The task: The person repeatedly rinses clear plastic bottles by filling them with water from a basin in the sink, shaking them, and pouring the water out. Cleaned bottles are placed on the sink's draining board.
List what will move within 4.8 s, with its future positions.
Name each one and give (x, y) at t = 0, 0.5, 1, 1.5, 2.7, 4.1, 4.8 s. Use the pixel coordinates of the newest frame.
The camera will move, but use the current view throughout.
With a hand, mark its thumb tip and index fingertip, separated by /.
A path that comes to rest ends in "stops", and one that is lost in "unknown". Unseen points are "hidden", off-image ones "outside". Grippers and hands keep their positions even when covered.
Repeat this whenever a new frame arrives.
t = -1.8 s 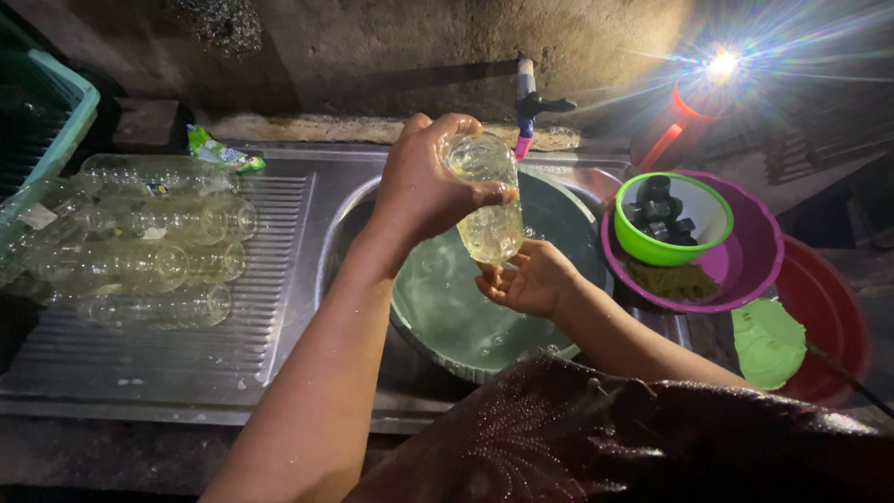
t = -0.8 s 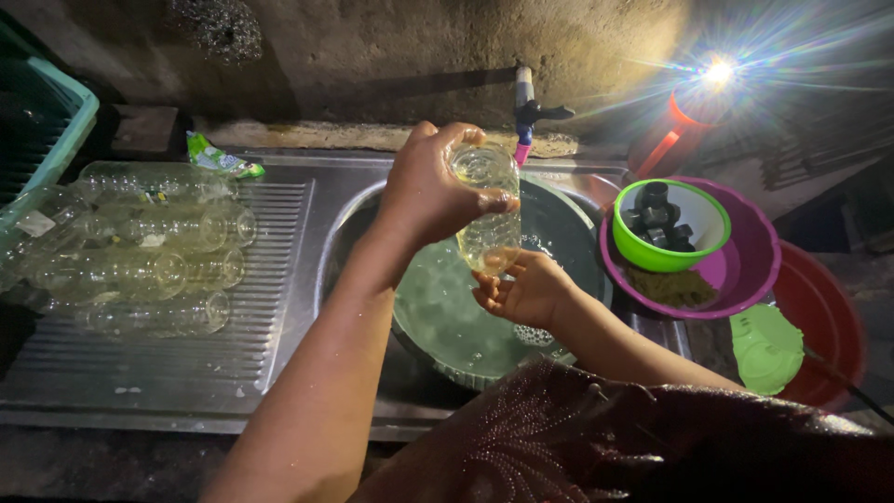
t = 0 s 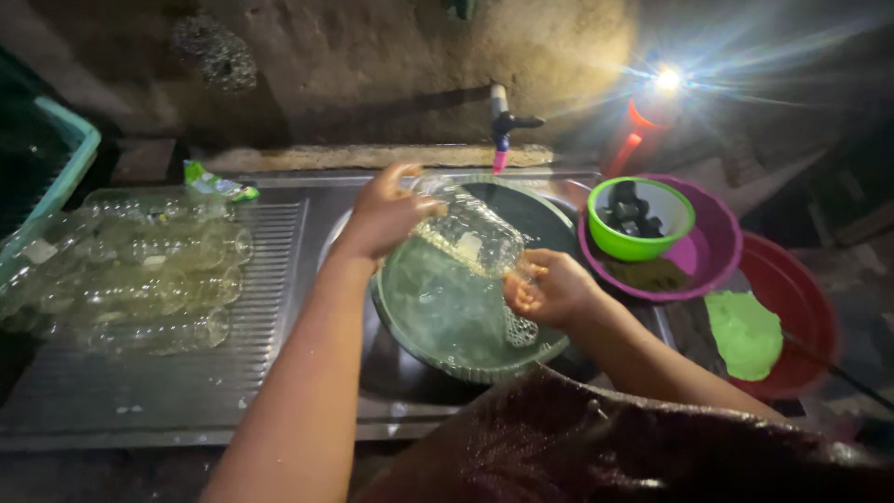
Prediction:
clear plastic bottle: (468, 231) (606, 280) outside outside hidden hidden hidden
clear plastic bottle: (115, 293) (115, 293) (115, 293) (115, 293) (115, 293) (115, 304) (352, 293)
left hand: (441, 211)/(420, 171) (564, 254)/(552, 235) (854, 456)/(849, 419) outside (389, 293)/(374, 281) (151, 275)/(149, 330) (392, 268)/(377, 266)
right hand: (523, 254)/(515, 264) (690, 301)/(676, 308) outside outside (433, 301)/(424, 298) (187, 293)/(195, 274) (397, 277)/(399, 277)

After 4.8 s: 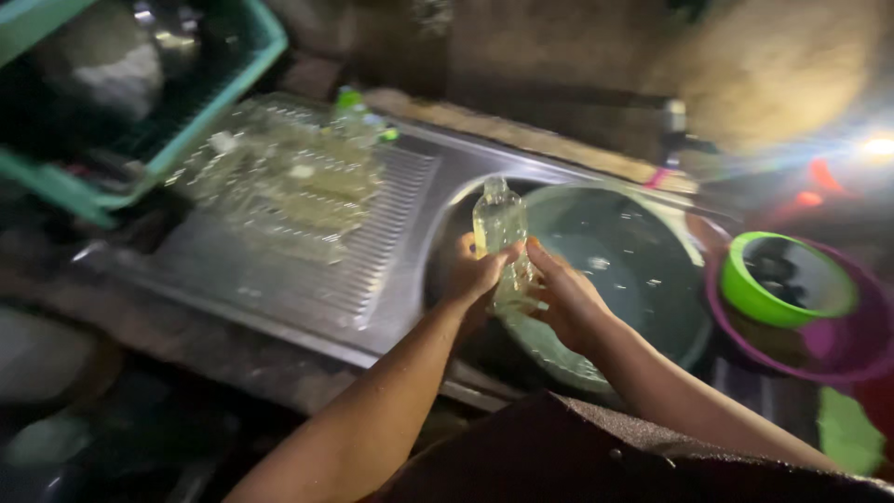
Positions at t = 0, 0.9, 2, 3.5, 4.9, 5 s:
clear plastic bottle: (503, 245) (584, 280) (578, 280) (595, 234) (602, 229) (602, 223)
left hand: (516, 241)/(494, 235) (583, 313)/(553, 286) (566, 320)/(549, 293) (562, 253)/(565, 260) (548, 192)/(556, 208) (568, 186)/(563, 188)
right hand: (529, 248)/(521, 251) (581, 285)/(595, 292) (576, 286)/(585, 285) (580, 245)/(637, 216) (664, 226)/(648, 242) (653, 247)/(638, 259)

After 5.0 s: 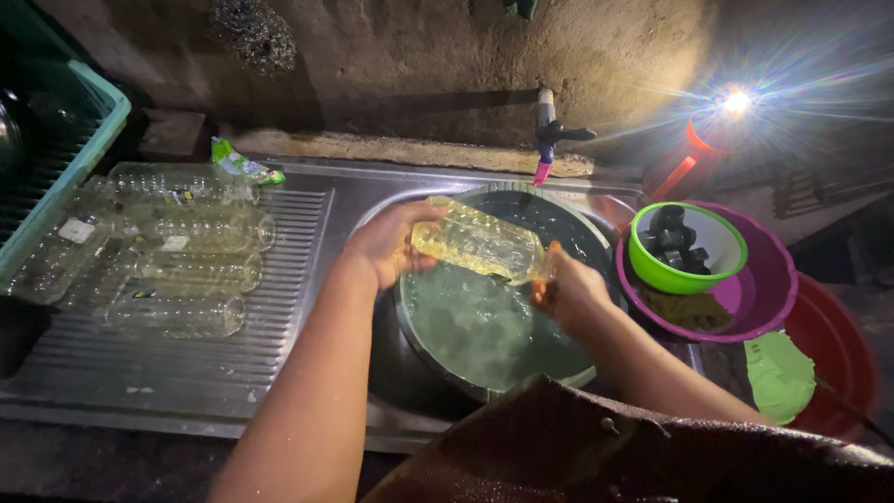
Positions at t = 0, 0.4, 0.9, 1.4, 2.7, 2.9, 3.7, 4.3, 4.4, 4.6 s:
clear plastic bottle: (479, 242) (478, 230) (469, 241) (482, 224) (469, 223) (469, 218) (491, 302) stops
left hand: (438, 207)/(444, 206) (419, 198)/(435, 218) (403, 205)/(436, 243) (441, 176)/(426, 185) (471, 179)/(437, 152) (474, 176)/(440, 146) (464, 295)/(439, 273) (464, 304)/(441, 282) (461, 309)/(442, 287) (451, 313)/(438, 287)
right hand: (553, 245)/(543, 260) (556, 212)/(557, 236) (544, 213)/(544, 216) (552, 239)/(544, 239) (520, 256)/(507, 262) (517, 255)/(506, 263) (550, 302)/(548, 299) (559, 311)/(549, 307) (557, 306)/(552, 304) (556, 302)/(553, 296)

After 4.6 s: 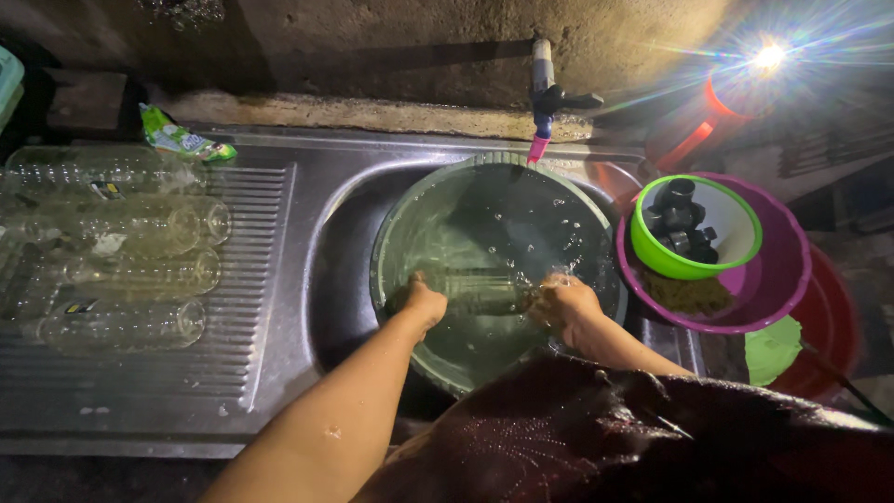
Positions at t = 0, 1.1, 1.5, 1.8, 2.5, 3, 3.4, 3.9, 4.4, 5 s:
clear plastic bottle: (479, 292) (485, 280) (476, 224) (481, 194) (492, 201) (494, 212) (481, 256) (566, 271) (876, 482) outside
left hand: (435, 302)/(420, 271) (452, 278)/(431, 266) (454, 202)/(418, 171) (498, 182)/(453, 124) (519, 205)/(476, 131) (522, 215)/(478, 135) (506, 259)/(465, 191) (505, 226)/(487, 230) (837, 418)/(809, 421) outside
right hand: (547, 286)/(544, 279) (562, 257)/(561, 247) (548, 241)/(540, 239) (530, 240)/(511, 231) (533, 252)/(511, 247) (532, 257)/(510, 251) (514, 298)/(494, 294) (680, 269)/(662, 273) outside outside

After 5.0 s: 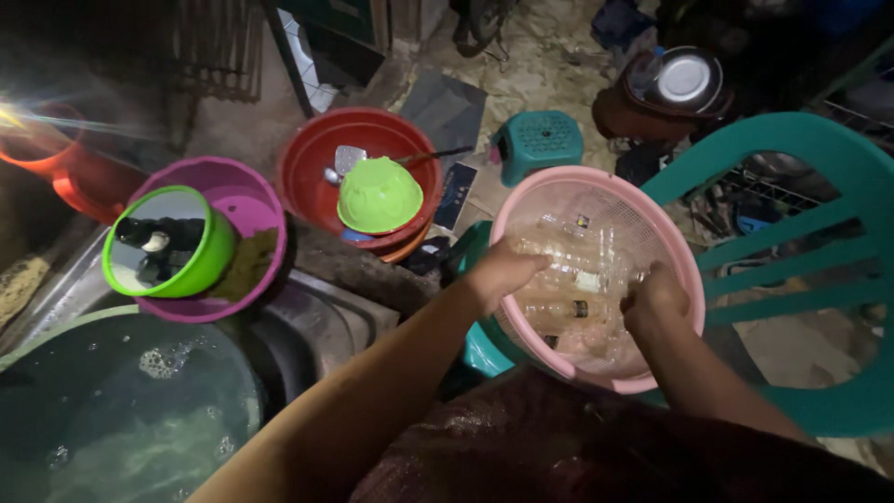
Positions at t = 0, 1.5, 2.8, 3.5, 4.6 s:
clear plastic bottle with dark label scrap: outside outside outside outside (193, 407)
left hand: (547, 260)/(538, 244) (134, 458)/(122, 449) outside outside (228, 454)/(171, 449)
right hand: (658, 264)/(649, 270) (155, 411)/(156, 426) outside outside (154, 434)/(180, 377)

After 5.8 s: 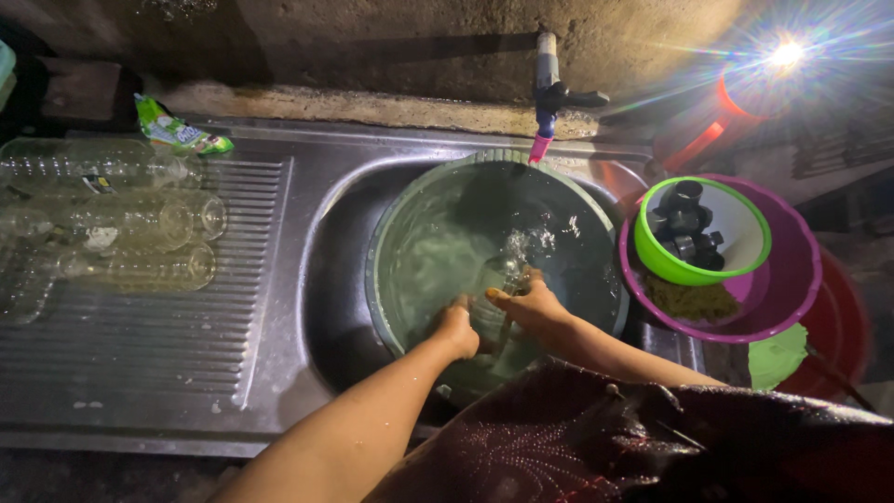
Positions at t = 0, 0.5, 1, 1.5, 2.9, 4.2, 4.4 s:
clear plastic bottle with dark label scrap: (499, 293) (502, 299) (482, 236) (482, 221) (469, 223) (465, 222) (456, 202)
left hand: (467, 336)/(468, 302) (479, 326)/(478, 311) (432, 225)/(432, 223) (462, 195)/(430, 156) (401, 215)/(442, 230) (395, 197)/(441, 218) (377, 173)/(396, 181)
right hand: (490, 294)/(522, 271) (488, 292)/(517, 259) (542, 202)/(550, 189) (532, 235)/(524, 234) (525, 185)/(531, 153) (532, 169)/(540, 131) (542, 178)/(550, 157)

